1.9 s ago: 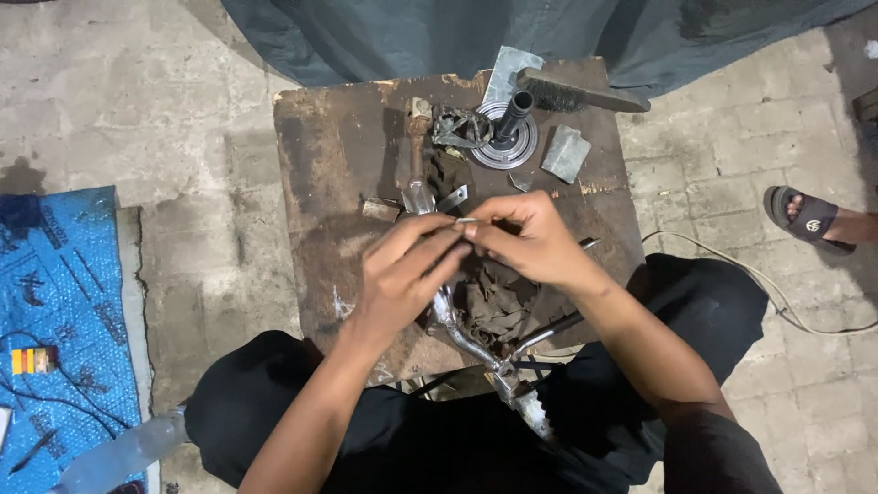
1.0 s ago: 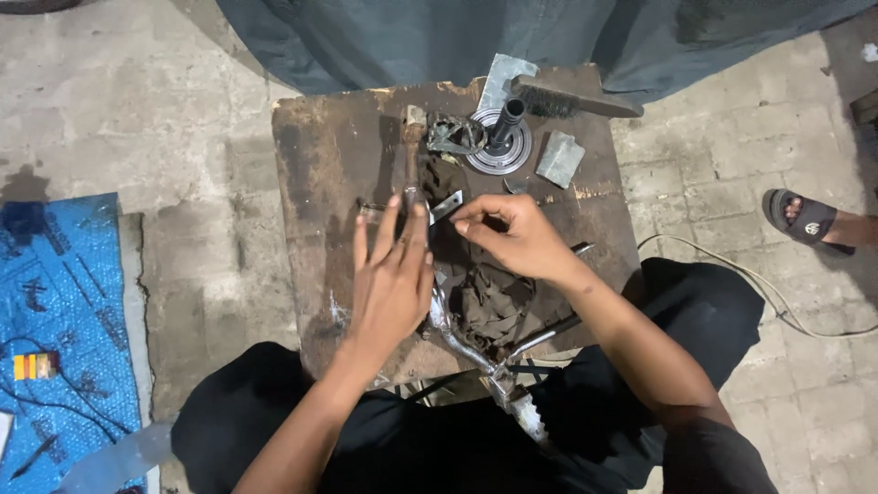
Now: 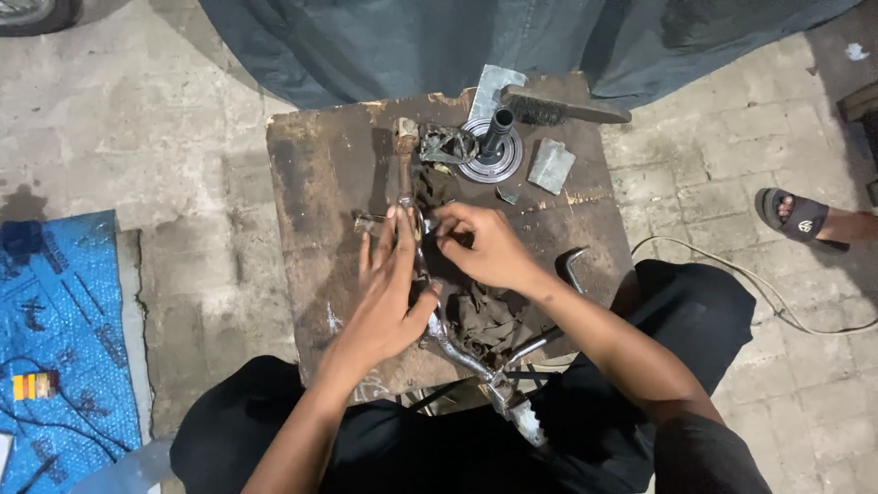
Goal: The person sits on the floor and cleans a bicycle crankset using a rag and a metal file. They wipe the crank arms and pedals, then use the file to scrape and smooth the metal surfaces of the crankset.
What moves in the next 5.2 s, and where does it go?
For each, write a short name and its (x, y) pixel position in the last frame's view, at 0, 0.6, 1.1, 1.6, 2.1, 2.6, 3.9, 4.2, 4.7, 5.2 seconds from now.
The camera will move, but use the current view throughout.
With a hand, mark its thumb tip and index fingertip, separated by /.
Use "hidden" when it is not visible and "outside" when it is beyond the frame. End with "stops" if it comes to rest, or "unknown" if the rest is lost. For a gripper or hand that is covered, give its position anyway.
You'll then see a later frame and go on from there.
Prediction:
small folded sandpaper scrap: (418, 236) hidden hidden (416, 217) (422, 228) (398, 206) (405, 218) (416, 207) (411, 192) (410, 190)
metal crank bar with pedals: (436, 325) (443, 330) (451, 340) (432, 318) (437, 317) (437, 317) (436, 323) (439, 323) stops
left hand: (433, 285)/(405, 210) (469, 265)/(410, 193) (480, 279)/(417, 203) (404, 230)/(412, 206) (428, 242)/(416, 216) (392, 211)/(400, 212) (441, 288)/(412, 226) (455, 281)/(420, 216) (471, 288)/(440, 208) (478, 287)/(434, 205)
right hand: (443, 244)/(430, 219) (438, 261)/(428, 249) (441, 263)/(431, 245) (428, 261)/(414, 229) (431, 242)/(422, 212) (438, 216)/(440, 197) (434, 208)/(425, 196) (429, 211)/(421, 208) (465, 180)/(427, 187) (455, 179)/(422, 188)

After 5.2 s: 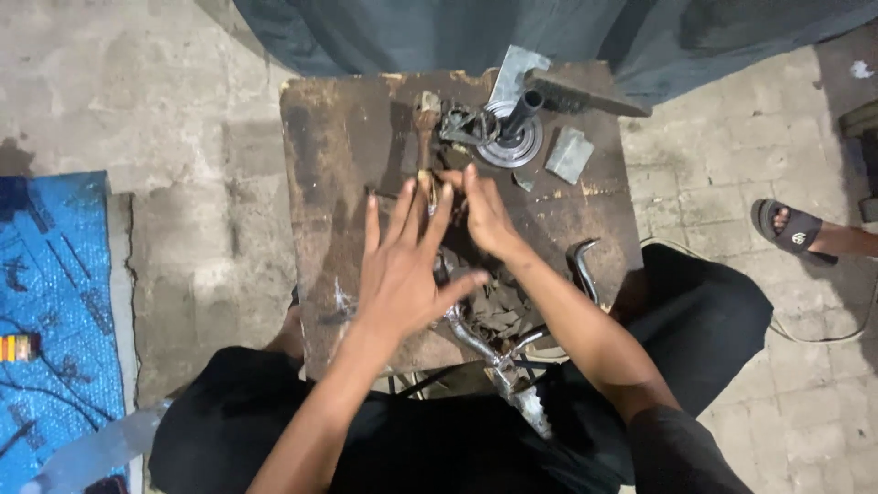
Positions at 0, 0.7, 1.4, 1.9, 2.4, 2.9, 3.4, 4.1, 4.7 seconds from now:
small folded sandpaper scrap: (424, 176) hidden hidden hidden hidden (427, 207) (450, 226) (486, 257) hidden
gray folded sandpaper sheet: (568, 155) (568, 155) (568, 155) (568, 155) (568, 155) (568, 155) (570, 150) (520, 207) (495, 242)
metal crank bar with pedals: (453, 316) (450, 308) (469, 332) (459, 314) (461, 308) (477, 304) (494, 316) stops
left hand: (490, 277)/(447, 192) (475, 245)/(434, 169) (498, 271)/(453, 190) (485, 254)/(436, 182) (480, 251)/(432, 176) (426, 221)/(422, 180) (437, 214)/(437, 190) (475, 251)/(491, 220) (489, 262)/(496, 226)
right hand: (469, 166)/(431, 176) (453, 177)/(432, 198) (449, 178)/(424, 178) (436, 193)/(443, 224) (440, 184)/(441, 221) (440, 177)/(446, 220) (565, 162)/(584, 125) (520, 242)/(519, 187) (495, 278)/(489, 219)

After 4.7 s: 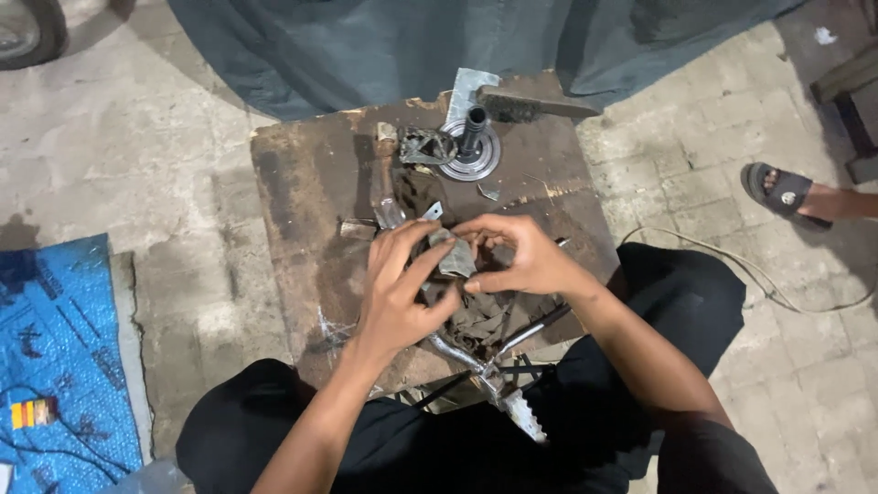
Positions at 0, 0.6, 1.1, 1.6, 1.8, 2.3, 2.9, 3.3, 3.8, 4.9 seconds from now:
gray folded sandpaper sheet: (454, 257) (450, 265) (430, 290) (443, 281) (437, 269) (441, 288) (448, 297) (453, 299) (471, 270) (464, 295)
left hand: (456, 276)/(455, 241) (445, 292)/(448, 269) (440, 275)/(433, 265) (427, 267)/(420, 277) (423, 262)/(415, 267) (434, 279)/(446, 259) (442, 284)/(450, 285) (446, 281)/(452, 285) (439, 277)/(435, 269) (436, 275)/(443, 279)
right hand: (464, 291)/(453, 235) (485, 301)/(466, 235) (475, 340)/(430, 242) (460, 304)/(449, 272) (458, 269)/(455, 267) (454, 283)/(454, 288) (463, 274)/(462, 295) (461, 276)/(458, 296) (462, 266)/(468, 265) (452, 286)/(456, 276)

